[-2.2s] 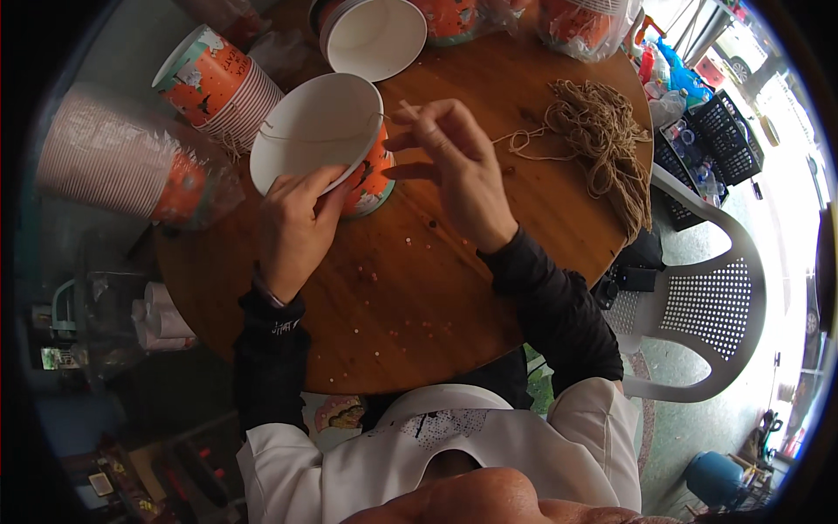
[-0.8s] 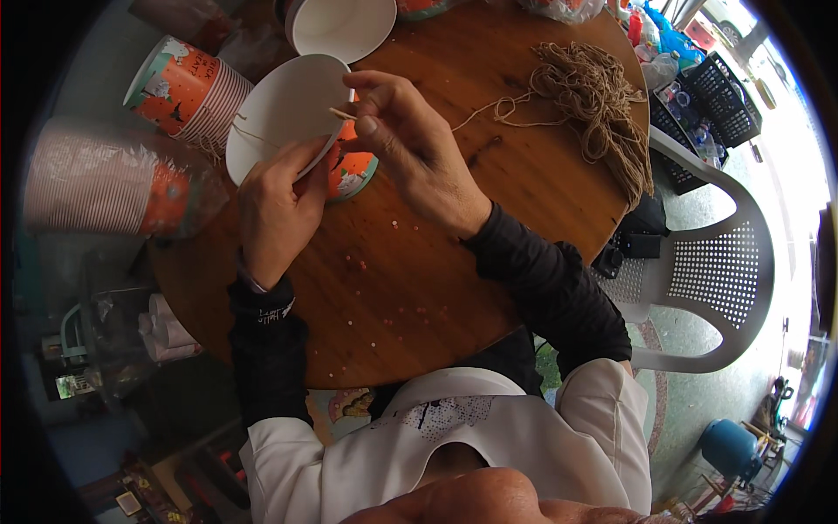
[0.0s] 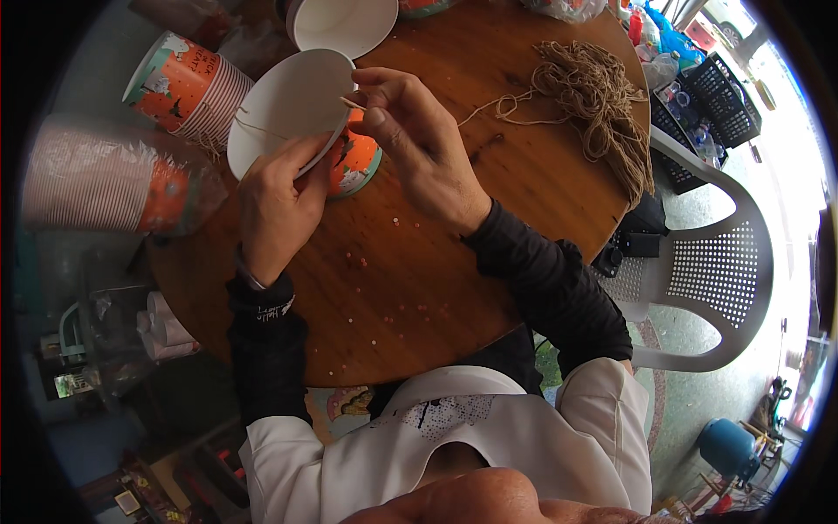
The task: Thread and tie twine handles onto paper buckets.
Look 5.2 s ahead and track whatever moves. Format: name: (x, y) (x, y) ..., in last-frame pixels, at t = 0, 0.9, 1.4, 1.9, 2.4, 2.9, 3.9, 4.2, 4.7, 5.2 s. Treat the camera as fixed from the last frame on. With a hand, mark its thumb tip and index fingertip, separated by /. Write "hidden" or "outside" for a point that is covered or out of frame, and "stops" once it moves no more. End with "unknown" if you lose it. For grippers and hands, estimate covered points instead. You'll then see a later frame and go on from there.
orange paper bucket: (301, 123) (303, 113) (299, 119) (302, 120) (304, 121) (311, 119) (281, 169) (280, 173) (312, 191) (306, 183)
piece of twine: (351, 103) (361, 86) (355, 108) (357, 109) (366, 112) (368, 120) (328, 169) (313, 149) (296, 241) (303, 189)
left hand: (327, 154)/(334, 135) (328, 143)/(327, 128) (327, 148)/(319, 142) (333, 151)/(324, 144) (342, 120)/(354, 108) (359, 144)/(368, 133) (315, 142)/(316, 129) (305, 156)/(315, 144) (258, 142)/(279, 143) (282, 185)/(294, 180)
right hand: (368, 114)/(369, 109) (388, 99)/(384, 98) (371, 125)/(370, 117) (365, 128)/(372, 121) (369, 132)/(379, 121) (385, 125)/(390, 116) (327, 140)/(327, 127) (328, 142)/(318, 121) (350, 245)/(338, 240) (313, 194)/(299, 186)

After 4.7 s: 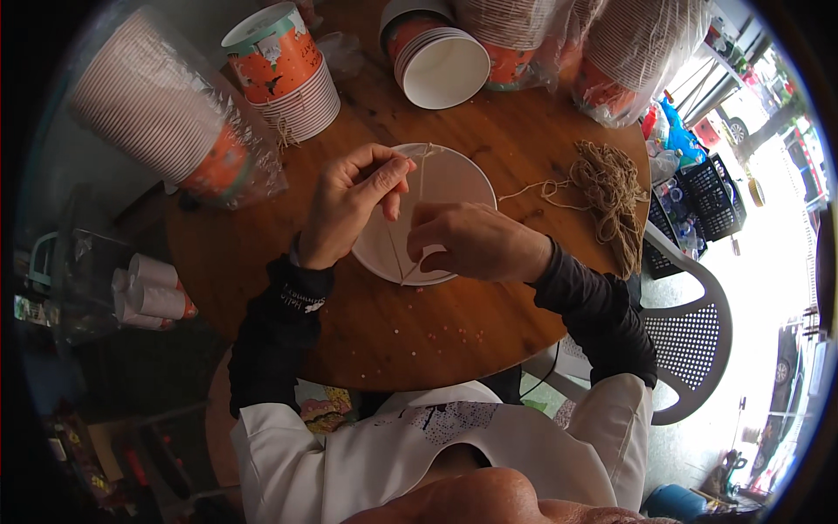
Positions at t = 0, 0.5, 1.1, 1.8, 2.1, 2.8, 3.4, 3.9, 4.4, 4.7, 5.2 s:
orange paper bucket: (424, 214) (432, 207) (442, 192) (441, 195) (435, 191) (431, 190) (434, 195) (443, 196) (444, 196) (454, 200) (451, 200)
piece of twine: (397, 249) (428, 211) (441, 219) (453, 215) (450, 214) (429, 197) (422, 208) (428, 209) (431, 207) (425, 212) (436, 218)
left hand: (403, 159)/(410, 166) (403, 200)/(407, 199) (431, 220)/(440, 219) (429, 215)/(433, 215) (423, 203)/(425, 204) (415, 196)/(421, 199) (410, 192)/(419, 193) (416, 196)/(417, 192) (416, 208)/(427, 196) (410, 199)/(419, 199) (425, 202)/(437, 205)
right hand: (433, 265)/(425, 259) (443, 218)/(442, 209) (464, 236)/(455, 216) (469, 214)/(474, 200) (468, 208)/(474, 198) (437, 211)/(444, 208) (436, 203)/(430, 196) (442, 215)/(443, 208) (445, 214)/(448, 206) (440, 214)/(442, 205) (447, 208)/(446, 199)

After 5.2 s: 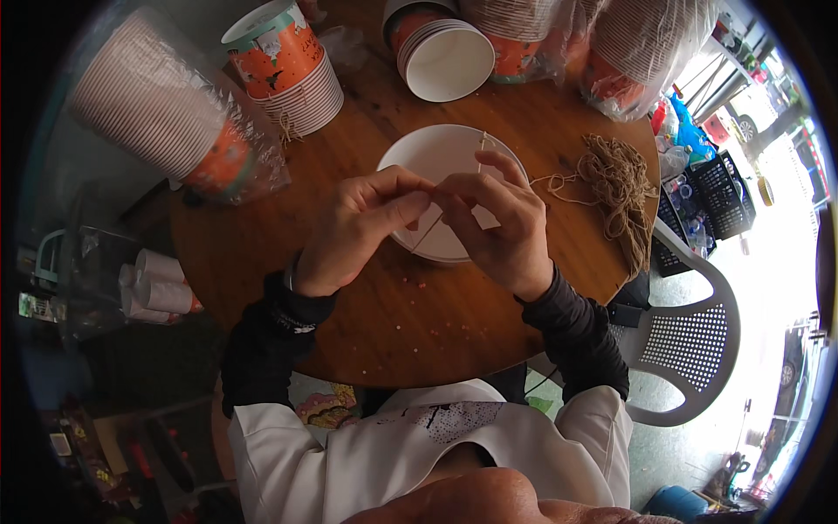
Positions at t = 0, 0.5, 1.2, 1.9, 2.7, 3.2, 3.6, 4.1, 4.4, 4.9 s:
orange paper bucket: (452, 194) (451, 193) (451, 193) (452, 180) (336, 23) (267, 27) (265, 42) stops
piece of twine: (436, 212) (447, 205) (452, 214) (488, 210) hidden hidden hidden hidden hidden hidden
left hand: (424, 196)/(437, 199) (429, 216)/(431, 216) (455, 203)/(459, 186) (431, 248)/(431, 243) (283, 75)/(279, 73) (255, 67)/(260, 76) (238, 30)/(219, 22) (388, 92)/(380, 75) (410, 95)/(400, 85) (396, 94)/(385, 92)
right hand: (447, 202)/(446, 193) (460, 184)/(464, 175) (473, 200)/(475, 185) (558, 176)/(555, 159) (511, 243)/(517, 213) (510, 249)/(510, 219) (511, 250)/(511, 222) (499, 114)/(506, 96) (485, 84)/(493, 72) (471, 82)/(484, 81)

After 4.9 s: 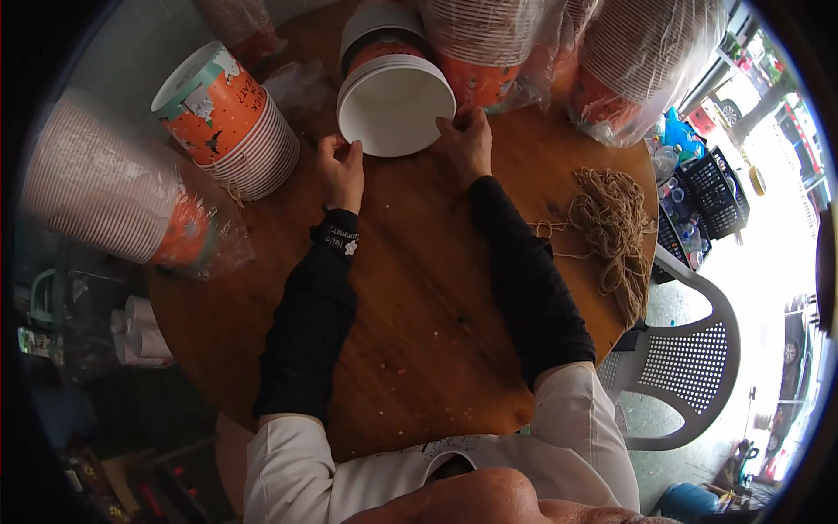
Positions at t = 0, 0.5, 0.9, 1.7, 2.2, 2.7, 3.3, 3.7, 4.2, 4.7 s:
orange paper bucket: (395, 110) (407, 111) (391, 133) (441, 172) (441, 172) (441, 172) (411, 156) (430, 176) (430, 179) (431, 183)
piece of twine: (499, 250) (499, 250) (499, 250) (481, 268) (479, 261) (476, 258) (467, 238) (459, 239) (464, 238) (467, 242)
left hand: (360, 141)/(348, 139) (382, 152)/(349, 126) (425, 183)/(426, 172) (469, 250)/(467, 273) (471, 251)/(471, 255) (473, 251)/(471, 247) (445, 237)/(438, 210) (441, 238)/(438, 228) (456, 247)/(453, 230) (459, 251)/(459, 233)
right hand: (444, 119)/(459, 115) (463, 115)/(470, 104) (485, 157)/(480, 143) (487, 264)/(489, 255) (486, 260)/(485, 248) (485, 259)/(486, 249) (467, 251)/(466, 248) (464, 242)/(465, 237) (464, 237)/(467, 225) (464, 236)/(469, 231)

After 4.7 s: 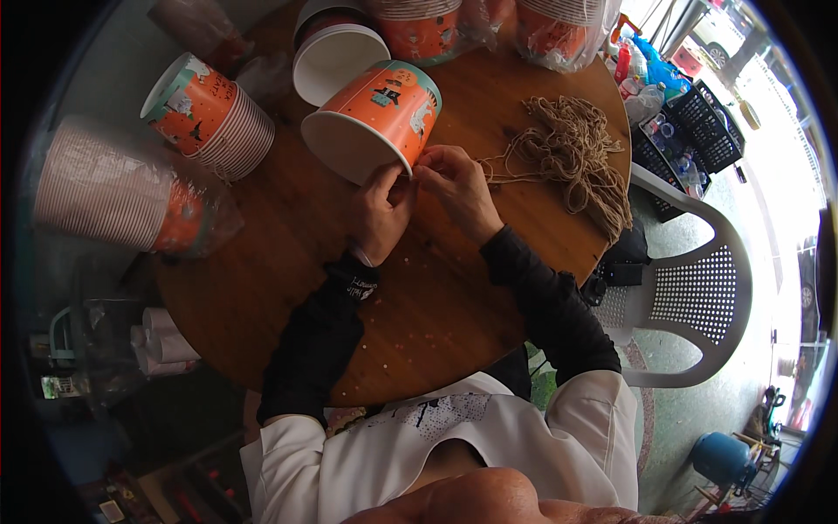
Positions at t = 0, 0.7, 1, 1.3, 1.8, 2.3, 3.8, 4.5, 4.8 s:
orange paper bucket: (373, 122) (368, 130) (359, 129) (356, 136) (324, 190) (304, 155) (391, 193) stops
piece of twine: (416, 168) (422, 175) (411, 170) (421, 174) (422, 182) (421, 178) (424, 193) (426, 187) (434, 191)
left hand: (415, 181)/(411, 163) (410, 180)/(408, 171) (394, 173)/(395, 166) (412, 183)/(417, 177) (399, 175)/(401, 167) (368, 175)/(369, 168) (425, 211)/(433, 209) stops
right hand: (421, 168)/(426, 164) (424, 181)/(424, 176) (419, 179)/(424, 161) (423, 173)/(427, 158) (425, 200)/(418, 191) (546, 122)/(552, 104) (446, 197)/(437, 181) (441, 218)/(435, 193) (445, 205)/(439, 191)

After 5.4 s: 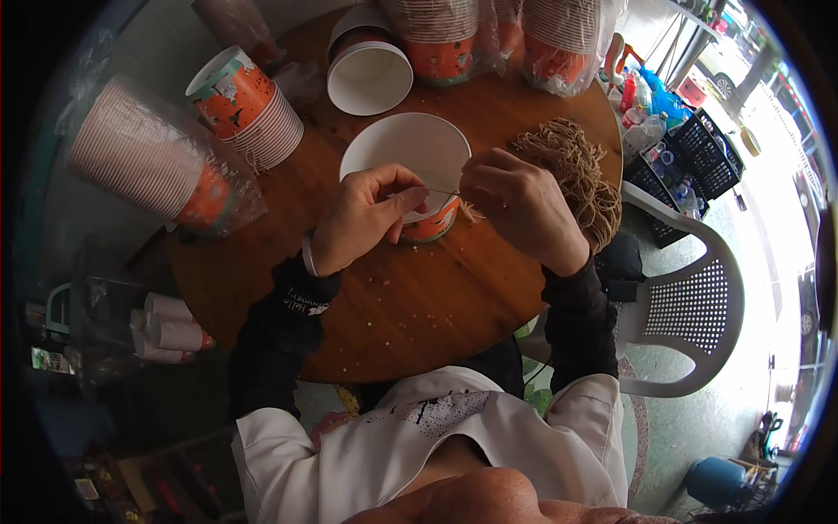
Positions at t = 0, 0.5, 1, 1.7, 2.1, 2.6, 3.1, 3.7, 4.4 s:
piece of twine: (444, 193) (433, 186) (431, 188) (430, 193) (429, 182) (427, 184) (434, 188) (438, 196) (453, 193)
left hand: (424, 193)/(425, 194) (424, 178)/(424, 184) (430, 188)/(429, 182) (422, 177)/(428, 175) (420, 176)/(426, 172) (419, 173)/(427, 173) (428, 186)/(430, 178) (421, 174)/(438, 174) (435, 211)/(441, 210)
right hand: (474, 192)/(471, 185) (455, 191)/(452, 186) (438, 176)/(442, 173) (442, 184)/(445, 175) (444, 188)/(447, 181) (439, 196)/(442, 188) (451, 190)/(452, 181) (445, 188)/(442, 173) (468, 163)/(470, 162)

